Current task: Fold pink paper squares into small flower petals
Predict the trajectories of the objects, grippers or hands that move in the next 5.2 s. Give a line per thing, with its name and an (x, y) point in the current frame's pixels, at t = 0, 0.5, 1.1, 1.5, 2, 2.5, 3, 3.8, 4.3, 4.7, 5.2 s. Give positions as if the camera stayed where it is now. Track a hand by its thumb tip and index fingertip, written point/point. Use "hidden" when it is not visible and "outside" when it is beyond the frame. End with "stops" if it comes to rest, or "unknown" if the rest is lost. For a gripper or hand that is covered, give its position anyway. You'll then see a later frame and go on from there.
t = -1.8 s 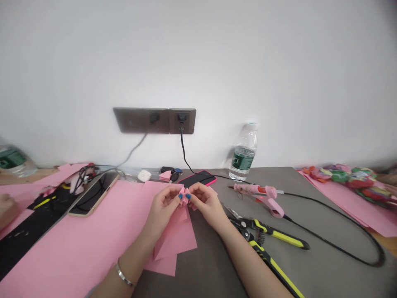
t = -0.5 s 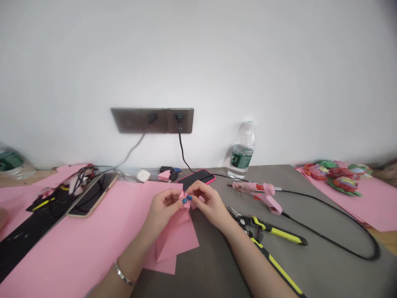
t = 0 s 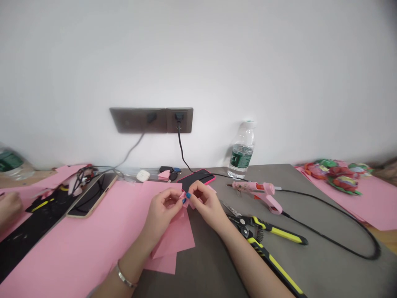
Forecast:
left hand: (186, 197)/(186, 200) (185, 196)/(185, 198) (183, 195)/(183, 194) (183, 195)/(182, 193) (185, 198)/(181, 186) (178, 199)/(188, 201) (179, 192)/(179, 193) (181, 195)/(176, 190) (179, 197)/(180, 189) (181, 197)/(182, 191) (183, 199)/(184, 199)

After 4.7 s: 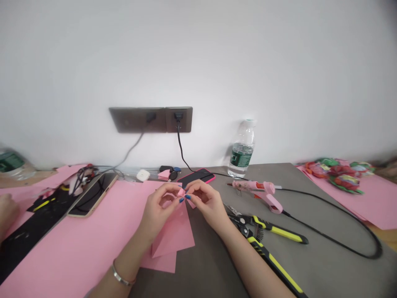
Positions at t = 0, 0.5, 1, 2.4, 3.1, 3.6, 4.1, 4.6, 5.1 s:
left hand: (180, 196)/(181, 190) (182, 199)/(184, 198) (184, 197)/(183, 195) (183, 193)/(183, 188) (180, 190)/(182, 184) (182, 192)/(186, 192) (183, 193)/(186, 189) stops
right hand: (187, 194)/(189, 195) (186, 197)/(189, 198) (186, 195)/(188, 199) (187, 195)/(188, 201) (185, 192)/(186, 198) (183, 198)/(179, 199) (189, 194)/(187, 197) stops

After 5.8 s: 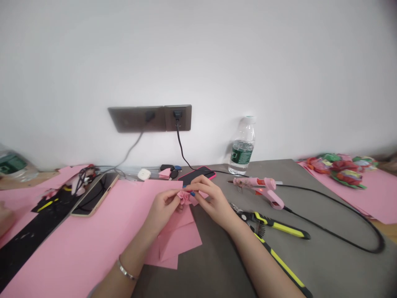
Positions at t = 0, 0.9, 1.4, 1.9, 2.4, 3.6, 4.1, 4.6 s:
left hand: (186, 194)/(189, 199) (183, 190)/(183, 189) (183, 191)/(183, 190) (186, 193)/(187, 194) (185, 197)/(187, 193) (182, 192)/(181, 193) (180, 193)/(177, 198) (185, 194)/(185, 193)
right hand: (194, 191)/(182, 191) (187, 197)/(186, 197) (188, 192)/(186, 189) (189, 190)/(188, 192) (190, 189)/(189, 187) (193, 190)/(190, 191) (187, 191)/(186, 190) (189, 190)/(189, 184)

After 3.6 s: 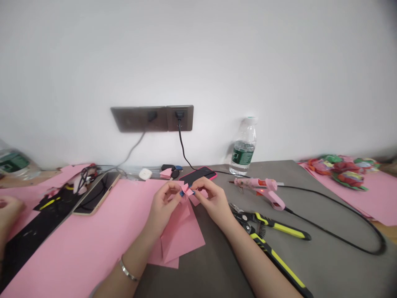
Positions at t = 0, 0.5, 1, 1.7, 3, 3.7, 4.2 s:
left hand: (183, 192)/(182, 193) (182, 193)/(178, 197) (187, 194)/(186, 193) (184, 191)/(185, 185) (185, 193)/(183, 188) (184, 194)/(184, 191) (183, 194)/(186, 191)

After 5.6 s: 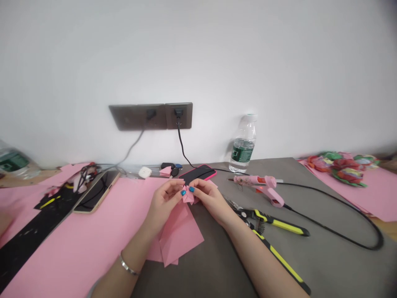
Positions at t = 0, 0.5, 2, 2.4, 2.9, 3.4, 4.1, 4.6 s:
small folded pink paper petal: (188, 195) (187, 194) (185, 190) stops
left hand: (185, 190)/(184, 184) (184, 189)/(180, 187) (182, 187)/(179, 180) (185, 190)/(183, 184) (186, 192)/(184, 185) (187, 192)/(181, 189) (180, 189)/(181, 189) (178, 183)/(184, 181)

